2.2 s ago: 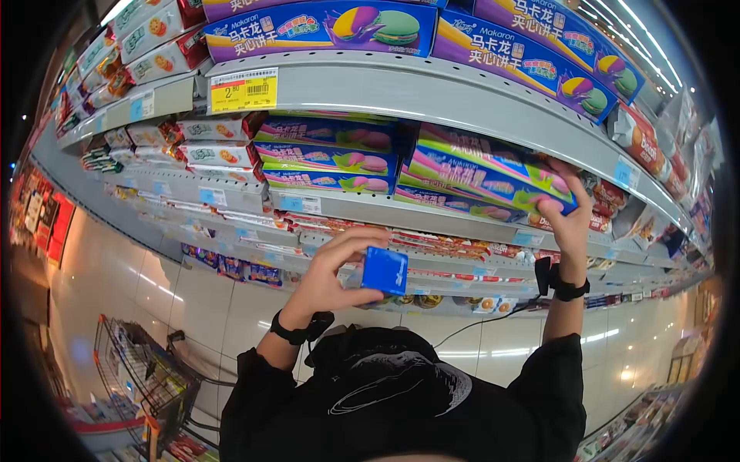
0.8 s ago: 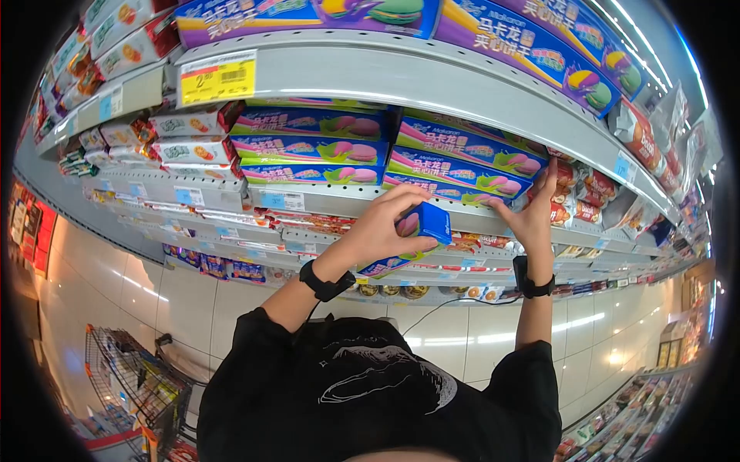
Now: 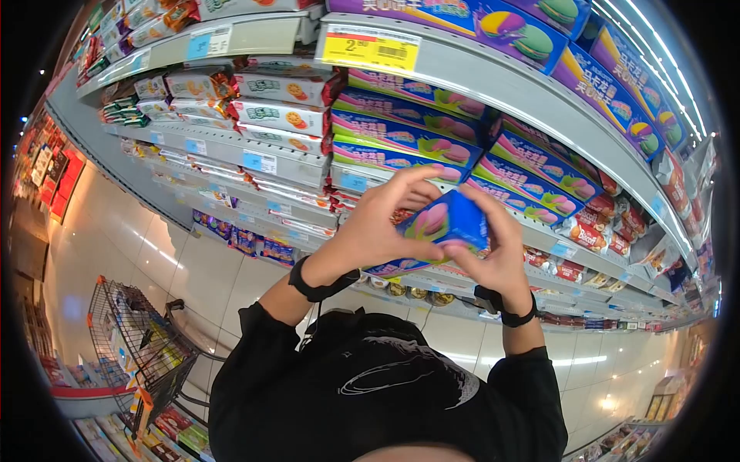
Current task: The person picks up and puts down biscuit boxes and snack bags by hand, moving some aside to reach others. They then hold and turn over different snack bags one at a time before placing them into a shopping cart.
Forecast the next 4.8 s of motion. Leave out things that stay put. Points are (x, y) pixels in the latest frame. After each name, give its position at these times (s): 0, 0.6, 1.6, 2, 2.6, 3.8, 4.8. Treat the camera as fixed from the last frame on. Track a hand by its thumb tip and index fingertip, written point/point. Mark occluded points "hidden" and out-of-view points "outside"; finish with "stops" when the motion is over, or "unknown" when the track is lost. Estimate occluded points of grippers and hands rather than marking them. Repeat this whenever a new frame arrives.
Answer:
blue and green macaron biscuit box: (437, 230) (396, 139) (422, 115) (415, 114) (413, 117) hidden hidden
white and blue rice cracker bag: hidden hidden hidden (391, 148) (302, 216) (86, 317) hidden
left hand: (447, 254)/(449, 182) (323, 143)/(303, 104) (367, 103)/(351, 71) (363, 109)/(343, 68) (286, 256)/(280, 240) (75, 327)/(75, 325) (112, 319)/(116, 322)
right hand: (447, 248)/(465, 189) (466, 157)/(494, 117) (482, 132)/(495, 108) (490, 139)/(503, 113) (376, 272)/(372, 260) (128, 289)/(126, 287) (86, 285)/(87, 287)

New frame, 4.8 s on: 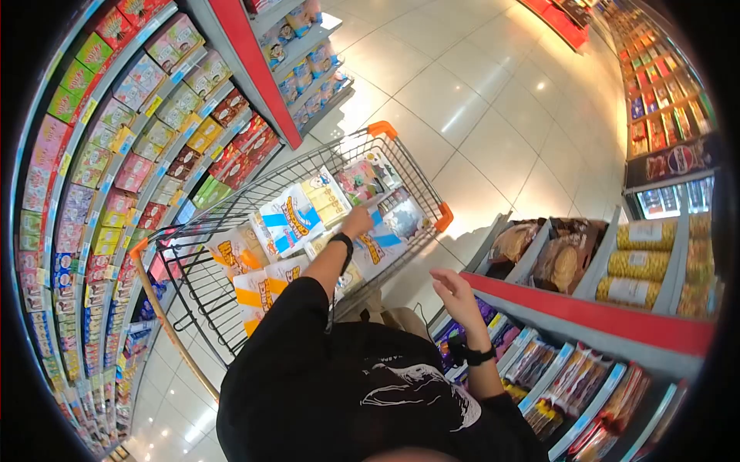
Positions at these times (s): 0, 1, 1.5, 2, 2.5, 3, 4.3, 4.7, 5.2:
left hand: (374, 219)/(369, 219) (335, 255)/(331, 246) (308, 317)/(304, 315) (330, 367)/(320, 366) (339, 443)/(333, 448) outside outside outside outside
right hand: (435, 285)/(432, 273) (341, 199)/(342, 196) (303, 244)/(283, 233) (293, 227)/(291, 224) (331, 229)/(326, 231) (309, 414)/(299, 406) outside outside outside

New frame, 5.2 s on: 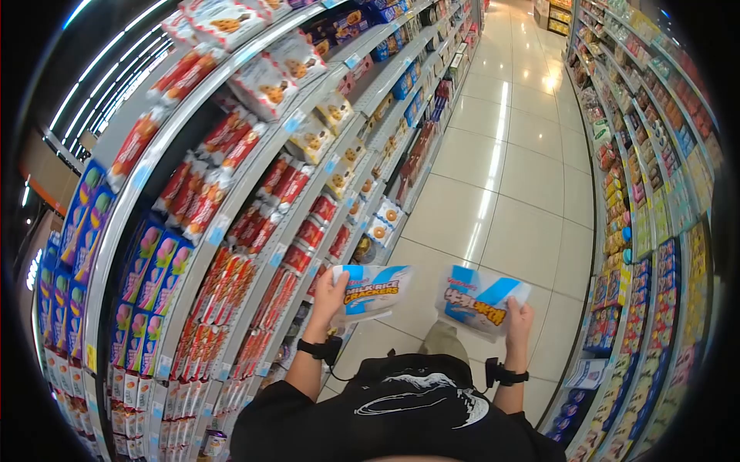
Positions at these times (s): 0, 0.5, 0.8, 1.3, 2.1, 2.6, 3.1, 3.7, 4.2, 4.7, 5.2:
left hand: (346, 275)/(349, 275) (374, 249)/(375, 251) (376, 321)/(375, 323) outside (464, 458)/(462, 453) (463, 443)/(460, 440) (453, 419)/(452, 416) (498, 179)/(496, 183) (551, 139)/(551, 143) (582, 193)/(580, 197) (587, 219)/(588, 232)
right hand: (513, 300)/(505, 303) (497, 200)/(494, 209) (473, 217)/(471, 223) (456, 348)/(454, 350) (493, 331)/(490, 337) (509, 301)/(506, 308) (516, 276)/(509, 286) (587, 170)/(579, 174) (619, 203)/(613, 204) (591, 295)/(586, 293) (554, 388)/(559, 380)

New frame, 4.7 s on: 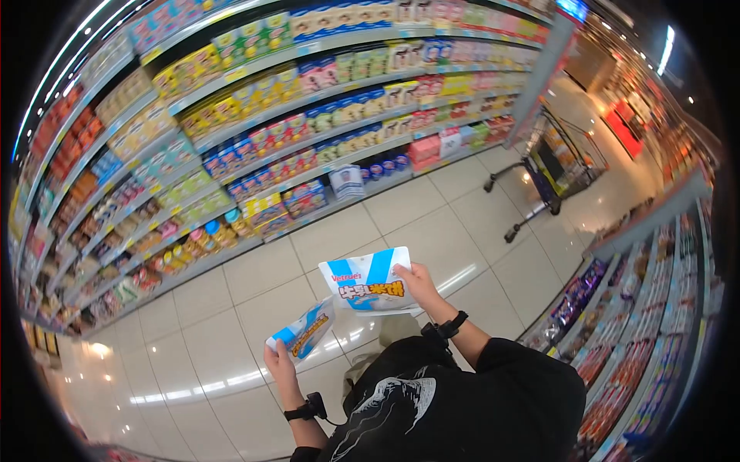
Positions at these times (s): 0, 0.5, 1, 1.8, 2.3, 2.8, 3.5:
left hand: (278, 340)/(282, 338) (313, 321)/(317, 308) (300, 380)/(298, 372) (194, 433)/(196, 430) (131, 423)/(134, 422) (97, 409)/(99, 409) (77, 381)/(79, 380)
right hand: (396, 267)/(389, 272) (477, 233)/(463, 233) (431, 240)/(425, 244) (206, 312)/(211, 316) (114, 327)/(119, 329) (78, 330)/(80, 330) (66, 310)/(68, 311)

